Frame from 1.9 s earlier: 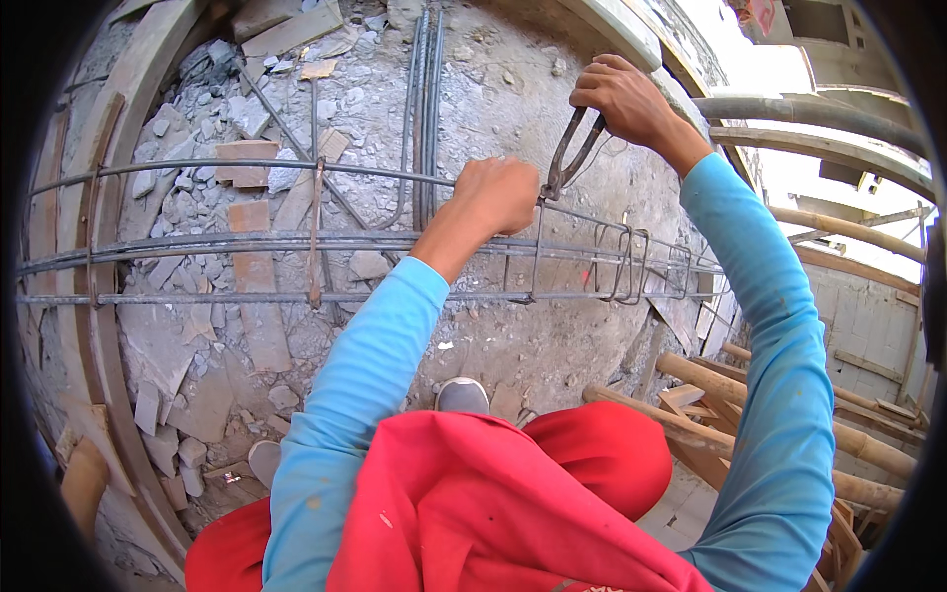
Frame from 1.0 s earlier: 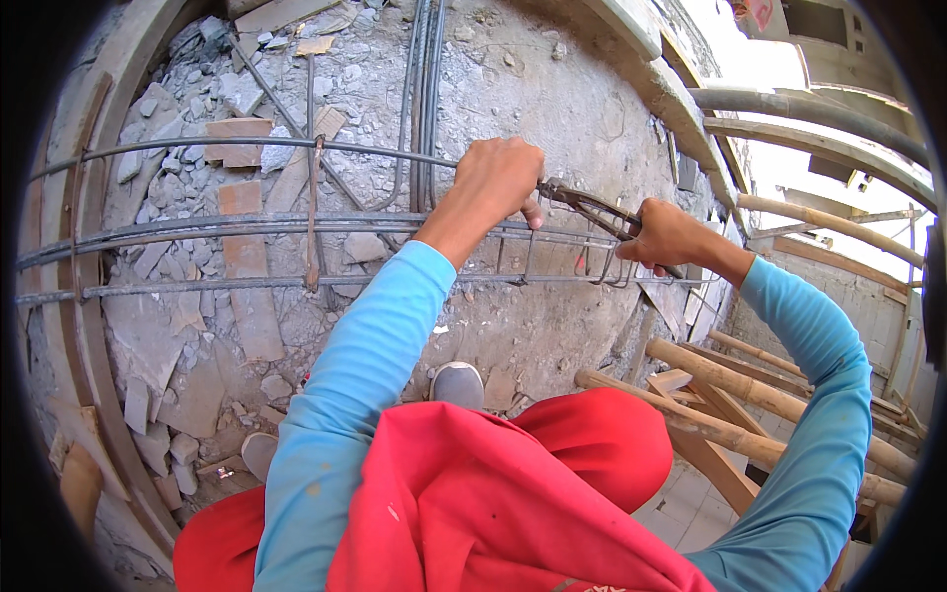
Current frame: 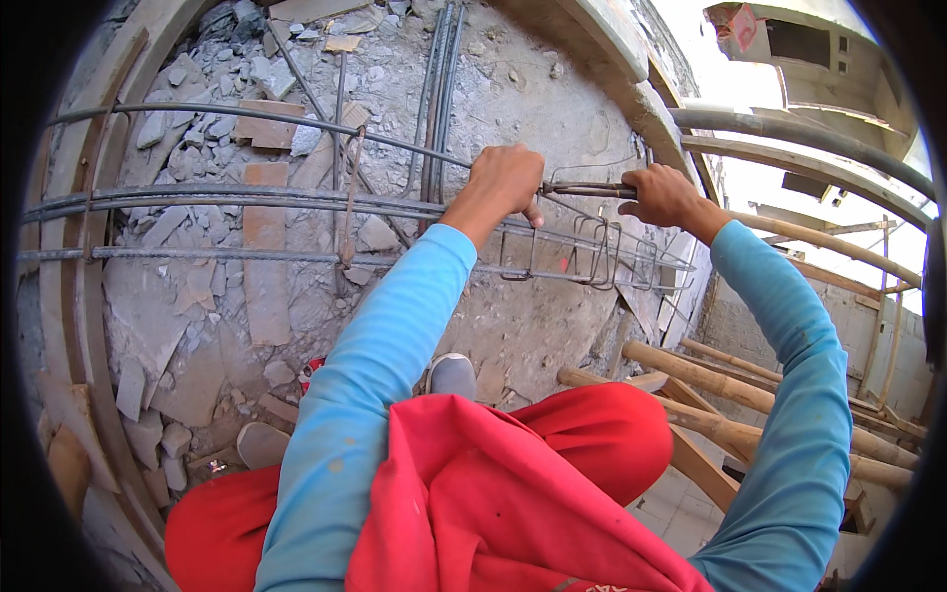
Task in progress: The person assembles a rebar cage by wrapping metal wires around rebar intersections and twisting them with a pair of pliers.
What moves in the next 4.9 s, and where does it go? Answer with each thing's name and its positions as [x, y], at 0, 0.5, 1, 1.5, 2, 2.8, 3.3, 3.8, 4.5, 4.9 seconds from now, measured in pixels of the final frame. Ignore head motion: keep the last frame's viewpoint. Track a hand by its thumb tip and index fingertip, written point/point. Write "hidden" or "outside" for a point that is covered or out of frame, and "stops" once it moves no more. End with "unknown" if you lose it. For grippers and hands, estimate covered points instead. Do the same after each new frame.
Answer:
metal pliers: [598, 189] [604, 208] [606, 199] [605, 197] [609, 222] [604, 202] [596, 191] [592, 179] [586, 168] [603, 184]
left hand: [535, 224]/[520, 189] [537, 222]/[518, 193] [541, 222]/[523, 192] [535, 220]/[527, 188] [538, 223]/[530, 190] [531, 219]/[526, 173] [525, 216]/[527, 161] [536, 233]/[530, 178] stops
right hand: [627, 214]/[637, 199] [646, 237]/[639, 225] [633, 227]/[650, 219] [637, 222]/[627, 190] [627, 251]/[622, 248] [637, 208]/[630, 201] [619, 185]/[629, 178] [618, 170]/[611, 164] [602, 149]/[608, 142] [619, 205]/[630, 187]

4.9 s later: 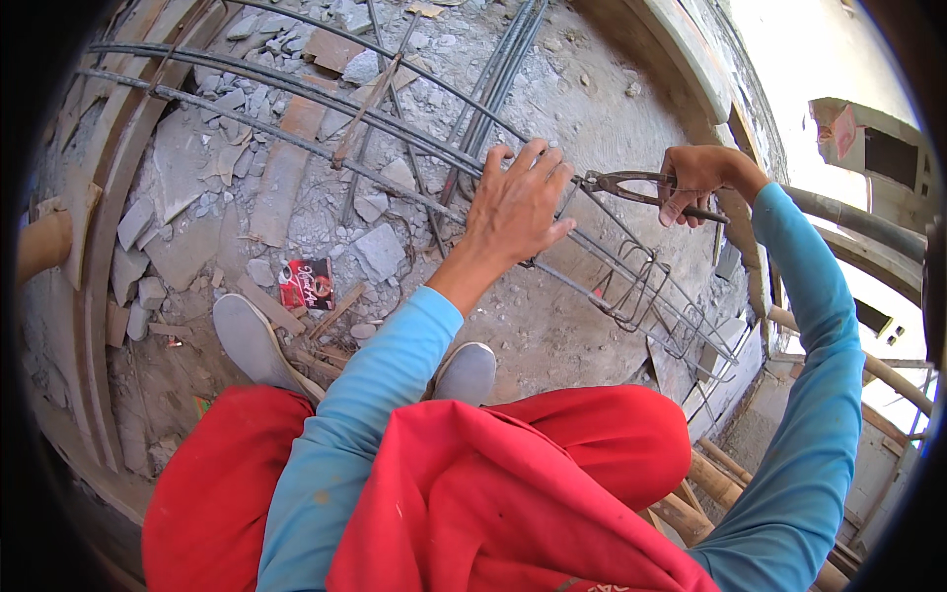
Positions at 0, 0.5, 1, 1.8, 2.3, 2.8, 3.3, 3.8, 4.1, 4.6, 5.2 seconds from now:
metal pliers: [645, 189] [645, 138] [598, 310] [516, 377] [533, 355] stops
thin tie wire: [583, 179] [629, 109] [582, 267] [514, 341] [557, 314] [546, 330] [583, 282] [555, 194] [553, 173] [575, 194] [578, 171]
left hand: [571, 223]/[569, 169] [569, 220]/[569, 171] [553, 185]/[568, 170] [528, 349]/[536, 344] [546, 316]/[541, 306] [539, 329]/[530, 315] [593, 283]/[604, 223] [550, 135]/[528, 123] [545, 134]/[529, 133] [576, 181]/[581, 173] [580, 189]/[571, 173]
right hand: [663, 225]/[680, 211] [674, 175]/[664, 159] [589, 347]/[606, 323] [502, 387]/[495, 368] [595, 395]/[606, 386] [549, 356]/[555, 339] [589, 312]/[590, 294] [593, 248]/[589, 250] [583, 214]/[575, 207] [585, 214]/[580, 205] [603, 174]/[605, 172]

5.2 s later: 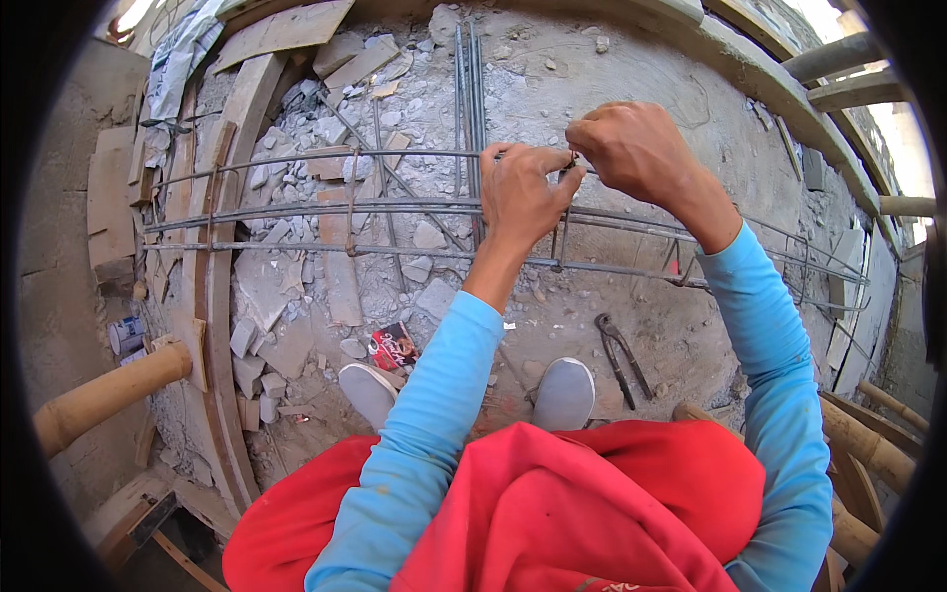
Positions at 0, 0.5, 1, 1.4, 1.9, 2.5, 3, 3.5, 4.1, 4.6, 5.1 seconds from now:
metal pliers: [621, 357] [621, 357] [621, 357] [625, 356] [622, 356] [726, 352] [671, 133] [632, 107] [632, 116] [634, 128] [623, 119]
thin tie wire: [573, 157] [591, 167] [609, 162] [609, 162] [609, 162] [609, 162] [609, 162] [609, 162] [609, 162] [592, 132] [579, 158]
right hand: [589, 147]/[591, 144] [612, 173]/[622, 175] [629, 357]/[651, 324] [632, 396]/[647, 358] [622, 385]/[636, 381] [703, 373]/[707, 356] [721, 129]/[696, 106] [686, 84]/[629, 65] [691, 96]/[630, 73] [683, 111]/[674, 97] [677, 110]/[651, 91]

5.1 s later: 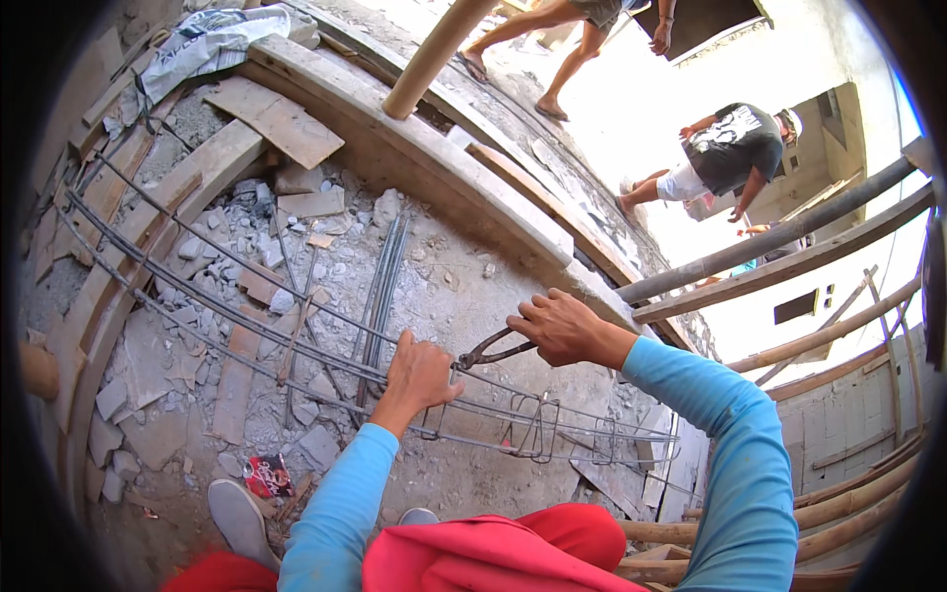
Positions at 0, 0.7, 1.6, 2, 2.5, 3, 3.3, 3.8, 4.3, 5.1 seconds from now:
metal pliers: [503, 345] [503, 396] [513, 361] [506, 364] [510, 360] [506, 360] [496, 365] [508, 364] [502, 385] [506, 374]
right hand: [537, 342]/[523, 327] [512, 436]/[528, 433] [534, 382]/[540, 378] [561, 362]/[546, 360] [560, 366]/[543, 345] [545, 366]/[536, 353] [530, 353]/[536, 351] [537, 395]/[548, 383] [528, 421]/[542, 414] [558, 388]/[524, 353]

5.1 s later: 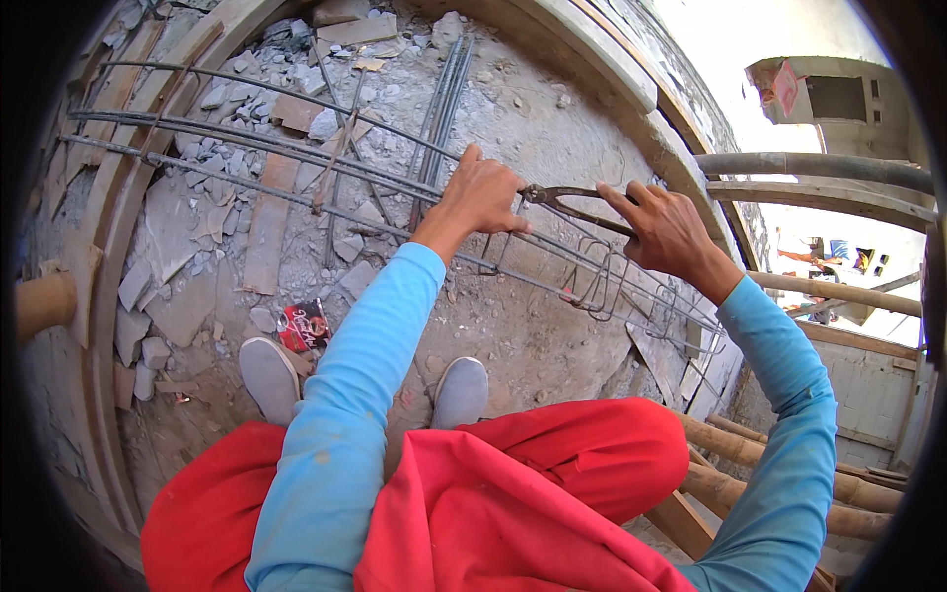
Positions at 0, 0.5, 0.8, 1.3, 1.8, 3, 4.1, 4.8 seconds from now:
metal pliers: [584, 206] [587, 192] [591, 197] [592, 200] [596, 207] [589, 180] [612, 199] [540, 364]
left hand: [526, 231]/[518, 192] [526, 234]/[516, 193] [529, 232]/[525, 168] [529, 232]/[529, 169] [529, 232]/[528, 171] [530, 234]/[531, 170] [528, 231]/[535, 166] [530, 222]/[540, 187]
right hand: [641, 233]/[608, 184] [626, 203]/[638, 194] [627, 231]/[646, 223] [626, 211]/[620, 207] [634, 250]/[635, 223] [627, 197]/[632, 177] [643, 233]/[651, 218] [553, 376]/[551, 369]

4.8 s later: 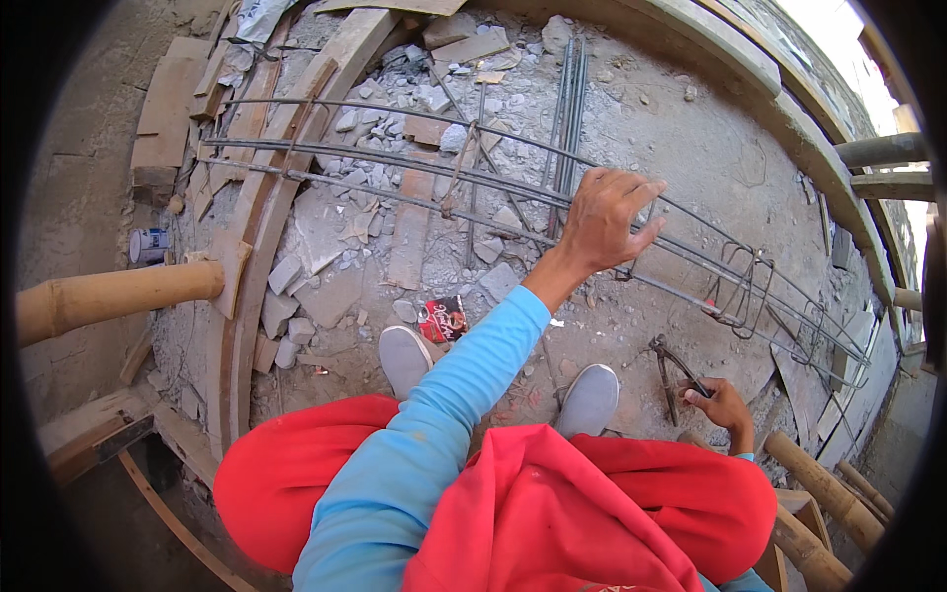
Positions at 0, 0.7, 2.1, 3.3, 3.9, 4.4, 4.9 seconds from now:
metal pliers: [676, 377] [638, 361] hidden hidden hidden [689, 386] [689, 386]
thin tie wire: hidden hidden [194, 302] [69, 395] [158, 369] [177, 146] [603, 176]
left hand: [657, 223]/[661, 185] [395, 162]/[394, 154] [202, 359]/[193, 344] [86, 425]/[92, 418] [85, 373]/[95, 348] [136, 244]/[148, 190] [485, 244]/[454, 257]
right hand: [686, 392]/[686, 384] [601, 335]/[601, 333] [660, 297]/[659, 294] [230, 313]/[225, 302] [213, 372]/[202, 335] [266, 97]/[263, 108] outside

